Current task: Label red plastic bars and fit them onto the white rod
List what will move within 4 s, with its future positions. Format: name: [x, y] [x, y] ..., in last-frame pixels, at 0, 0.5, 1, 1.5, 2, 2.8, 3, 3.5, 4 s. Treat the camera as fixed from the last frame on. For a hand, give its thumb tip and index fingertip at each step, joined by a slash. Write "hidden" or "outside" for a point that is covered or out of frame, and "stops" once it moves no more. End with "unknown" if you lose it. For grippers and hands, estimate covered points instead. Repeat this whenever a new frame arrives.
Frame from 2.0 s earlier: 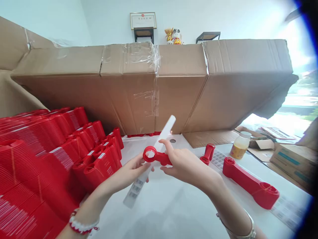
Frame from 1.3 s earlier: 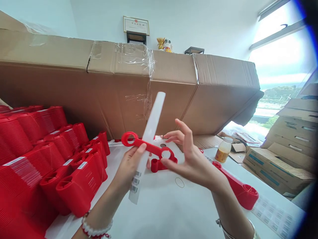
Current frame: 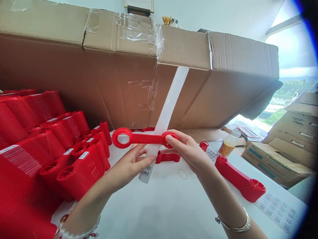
white label backing strip: [163, 124] [175, 119] [175, 114] [172, 121] [165, 124] [166, 127] [166, 126] [170, 113] [163, 126]
bunch of red ring-ended plastic bars: [146, 139] [159, 127] [157, 132] [156, 133] [151, 141] [152, 145] [152, 145] [154, 144] [146, 142]
white barcode sticker: [148, 157] [156, 151] [158, 154] [158, 154] [148, 141] [149, 145] [149, 145] [148, 144] [146, 142]
white barcode sticker: [147, 168] [153, 157] [156, 160] [157, 159] [147, 163] [142, 178] [142, 177] [141, 167] hidden
white barcode sticker: [145, 173] [151, 162] [154, 166] [155, 165] [142, 183] [139, 188] [139, 187] [139, 175] hidden
left hand: [157, 152]/[158, 148] [161, 153]/[156, 150] [158, 151]/[155, 158] [160, 155]/[157, 162] [144, 139]/[143, 150] [146, 145]/[146, 151] [145, 145]/[145, 152] [148, 141]/[133, 156] [137, 143]/[113, 122]
right hand: [164, 134]/[159, 140] [176, 125]/[170, 132] [172, 131]/[170, 135] [167, 132]/[167, 134] [164, 137]/[162, 142] [166, 141]/[164, 146] [165, 142]/[165, 147] [160, 144]/[162, 144] [162, 136]/[161, 143]

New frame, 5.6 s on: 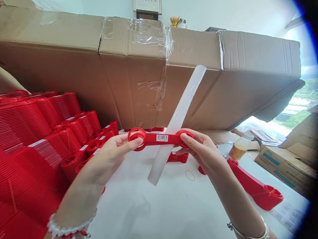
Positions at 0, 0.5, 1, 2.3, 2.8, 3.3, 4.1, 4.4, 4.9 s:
white label backing strip: [175, 125] [174, 127] [173, 143] [166, 138] [165, 137] [171, 151] [170, 154] stops
bunch of red ring-ended plastic bars: [161, 139] [162, 147] [163, 146] [157, 149] [156, 149] [162, 155] [161, 154] [161, 154] [159, 147]
white barcode sticker: [162, 138] [167, 148] hidden hidden hidden hidden hidden hidden hidden
white barcode sticker: hidden hidden hidden hidden hidden [158, 156] [159, 154] [159, 154] [159, 147]
white barcode sticker: hidden hidden hidden hidden hidden [147, 191] [147, 185] [147, 184] hidden
right hand: [177, 133]/[172, 139] [179, 143]/[176, 146] [186, 148]/[182, 153] [185, 154]/[183, 156] [186, 154]/[181, 156] [184, 153]/[182, 160] [182, 154]/[176, 161] [181, 154]/[176, 162] [180, 151]/[176, 156]

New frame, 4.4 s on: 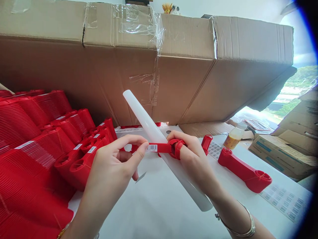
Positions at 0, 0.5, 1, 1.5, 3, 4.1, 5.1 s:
white label backing strip: [164, 148] [165, 148] [161, 141] [166, 122] [164, 150] [165, 153] [159, 145]
bunch of red ring-ended plastic bars: [155, 147] [153, 141] [150, 142] [157, 142] [156, 150] [155, 150] [154, 151]
white barcode sticker: [152, 147] [153, 141] [151, 142] [162, 144] [172, 176] stops
white barcode sticker: [141, 178] hidden hidden hidden [151, 150] stops
left hand: [149, 143]/[146, 147] [143, 135]/[122, 127] [137, 129]/[128, 126] [135, 136]/[134, 153] [147, 144]/[132, 134] [147, 143]/[132, 133] [145, 142]/[135, 135]
right hand: [175, 147]/[170, 155] [173, 144]/[170, 148] [172, 144]/[167, 148] [174, 133]/[173, 139] [172, 145]/[169, 153] [171, 146]/[170, 154] [168, 147]/[169, 154]

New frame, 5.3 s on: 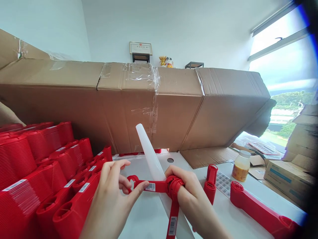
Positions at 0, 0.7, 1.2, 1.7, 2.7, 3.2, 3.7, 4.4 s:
white label backing strip: [160, 181] [158, 173] [169, 171] [165, 172] [141, 218] [135, 234] stops
bunch of red ring-ended plastic bars: [154, 187] [155, 184] [161, 185] [191, 215] [181, 203] [189, 205] [173, 190] [169, 190]
single red ring-ended plastic bar: hidden hidden hidden [152, 190] [132, 217] [125, 223] [114, 231] hidden
white barcode sticker: [173, 226] [175, 225] [184, 212] hidden hidden hidden hidden hidden
white barcode sticker: [150, 187] [150, 185] [164, 185] [191, 217] hidden hidden hidden hidden
left hand: [145, 175]/[131, 168] [146, 171]/[138, 170] [133, 178]/[136, 175] [143, 182]/[137, 175] [144, 210]/[141, 206] [177, 223]/[170, 186] [182, 208]/[179, 209] [172, 200]/[173, 210]
right hand: [168, 183]/[171, 191] [172, 183]/[172, 192] [178, 174]/[174, 178] [179, 179]/[175, 183] [183, 189]/[175, 195] [182, 183]/[170, 180] [177, 167]/[178, 166] [183, 173]/[185, 167]

